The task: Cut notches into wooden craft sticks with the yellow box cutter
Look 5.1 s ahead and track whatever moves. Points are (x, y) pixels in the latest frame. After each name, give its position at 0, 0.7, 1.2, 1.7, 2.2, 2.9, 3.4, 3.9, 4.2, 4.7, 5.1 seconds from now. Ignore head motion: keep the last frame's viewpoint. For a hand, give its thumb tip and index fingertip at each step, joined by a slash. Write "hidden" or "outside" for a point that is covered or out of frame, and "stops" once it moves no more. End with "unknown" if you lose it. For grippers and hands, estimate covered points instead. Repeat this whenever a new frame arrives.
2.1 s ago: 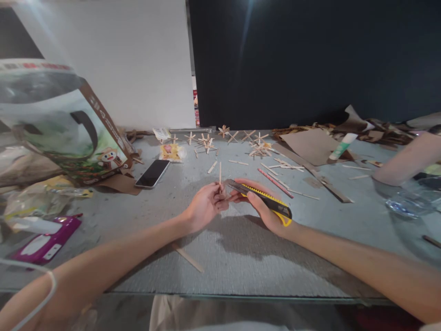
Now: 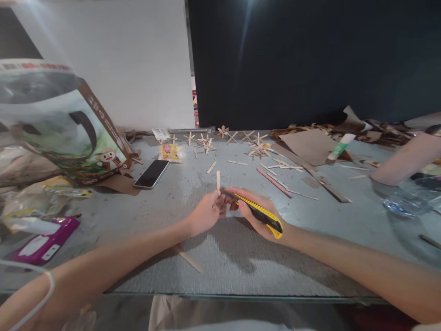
yellow and black box cutter: (258, 211) (259, 195) (260, 195) (260, 201) (259, 199) (256, 190) (259, 202) (258, 205) (255, 207) (254, 210) (260, 212)
left hand: (236, 199)/(223, 205) (234, 192)/(229, 203) (233, 190)/(227, 202) (233, 191)/(229, 202) (234, 194)/(226, 203) (234, 193)/(227, 203) (231, 190)/(226, 203) (233, 192)/(227, 204) (233, 193)/(225, 203) (232, 206)/(227, 204) (223, 184)/(217, 196)
right hand: (239, 204)/(224, 193) (244, 189)/(229, 185) (243, 191)/(232, 184) (240, 195)/(229, 188) (242, 193)/(230, 185) (243, 186)/(231, 182) (241, 198)/(230, 188) (240, 200)/(228, 189) (238, 202)/(225, 191) (235, 203)/(225, 192) (240, 205)/(228, 196)

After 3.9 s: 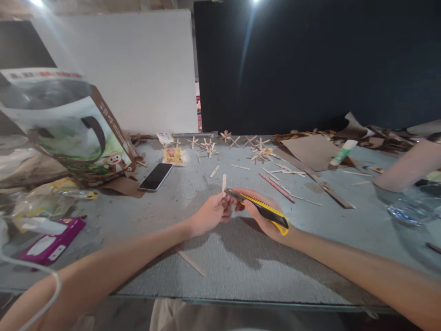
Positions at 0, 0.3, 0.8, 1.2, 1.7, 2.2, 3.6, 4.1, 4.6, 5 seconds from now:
yellow and black box cutter: (262, 209) (260, 211) (258, 214) (264, 216) (260, 197) (256, 201) (252, 204) (245, 208) stops
wooden craft stick: (224, 186) (224, 186) (223, 187) (215, 183) (218, 183) (229, 184) stops
left hand: (237, 196)/(231, 207) (237, 197)/(229, 206) (236, 209)/(231, 207) (227, 188)/(220, 199) (227, 190)/(222, 201) (226, 188)/(221, 200) (225, 197)/(221, 202) unknown
right hand: (244, 203)/(232, 193) (242, 205)/(230, 194) (240, 207)/(229, 196) (244, 208)/(232, 199) (257, 187)/(243, 184) (249, 188)/(248, 180) (242, 202)/(235, 196) (238, 201)/(233, 202) stops

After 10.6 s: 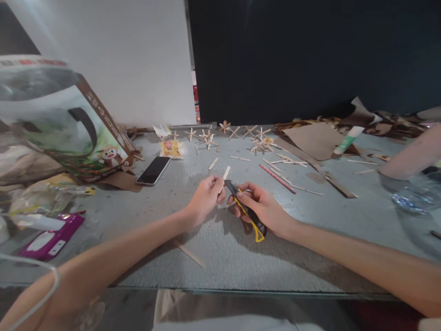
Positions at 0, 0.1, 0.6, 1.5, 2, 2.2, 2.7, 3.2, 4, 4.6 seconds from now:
yellow and black box cutter: (247, 211) (247, 210) (248, 210) (251, 192) (250, 197) (249, 196) (250, 192) (246, 191) (263, 181) (260, 190)
wooden craft stick: (225, 177) (225, 176) (226, 177) (225, 175) (229, 176) (230, 176) (230, 177) (225, 176) (229, 179) (231, 200)
left hand: (228, 176)/(223, 189) (226, 176)/(225, 190) (227, 176)/(221, 193) (233, 186)/(229, 196) (234, 191)/(228, 203) (234, 190)/(228, 204) (234, 190)/(228, 204) (230, 187)/(226, 200) (231, 188)/(228, 201) (237, 201)/(237, 213)
right hand: (235, 192)/(237, 196) (235, 192)/(237, 196) (236, 192)/(237, 197) (241, 193)/(242, 192) (246, 202)/(235, 196) (246, 201)/(235, 196) (245, 199)/(235, 195) (243, 197)/(236, 194) (254, 180)/(248, 175) (236, 196)/(244, 192)

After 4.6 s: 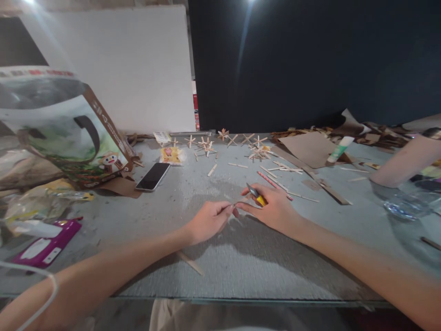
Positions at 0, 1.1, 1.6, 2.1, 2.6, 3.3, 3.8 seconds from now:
yellow and black box cutter: (258, 197) (256, 200) (249, 204) (246, 202) (245, 202) (251, 199) (252, 196)
wooden craft stick: (230, 206) (231, 204) (232, 204) (230, 204) (231, 205) (222, 184) (222, 186)
left hand: (236, 207)/(236, 220) (236, 203)/(235, 217) (233, 206)/(235, 217) (231, 209)/(232, 219) (232, 206)/(230, 216) (228, 194)/(229, 199) (229, 195)/(229, 195)
right hand: (235, 203)/(243, 198) (240, 200)/(242, 202) (238, 202)/(237, 206) (237, 202)/(235, 201) (237, 203)/(234, 202) (239, 199)/(241, 202) (244, 196)/(245, 193)

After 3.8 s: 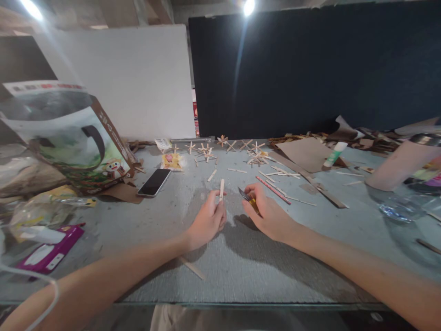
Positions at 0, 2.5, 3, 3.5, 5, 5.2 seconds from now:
yellow and black box cutter: (251, 200) (257, 229) (261, 228) (256, 231) (255, 228) (250, 216)
wooden craft stick: (222, 190) (229, 194) (230, 196) (227, 195) stops
left hand: (229, 199)/(229, 199) (229, 211)/(231, 201) (229, 214)/(234, 204) (228, 209)/(231, 203) stops
right hand: (244, 200)/(244, 197) (232, 207)/(240, 224) (233, 209)/(244, 226) (231, 208)/(241, 226) (231, 206)/(238, 223) (235, 209)/(239, 223)

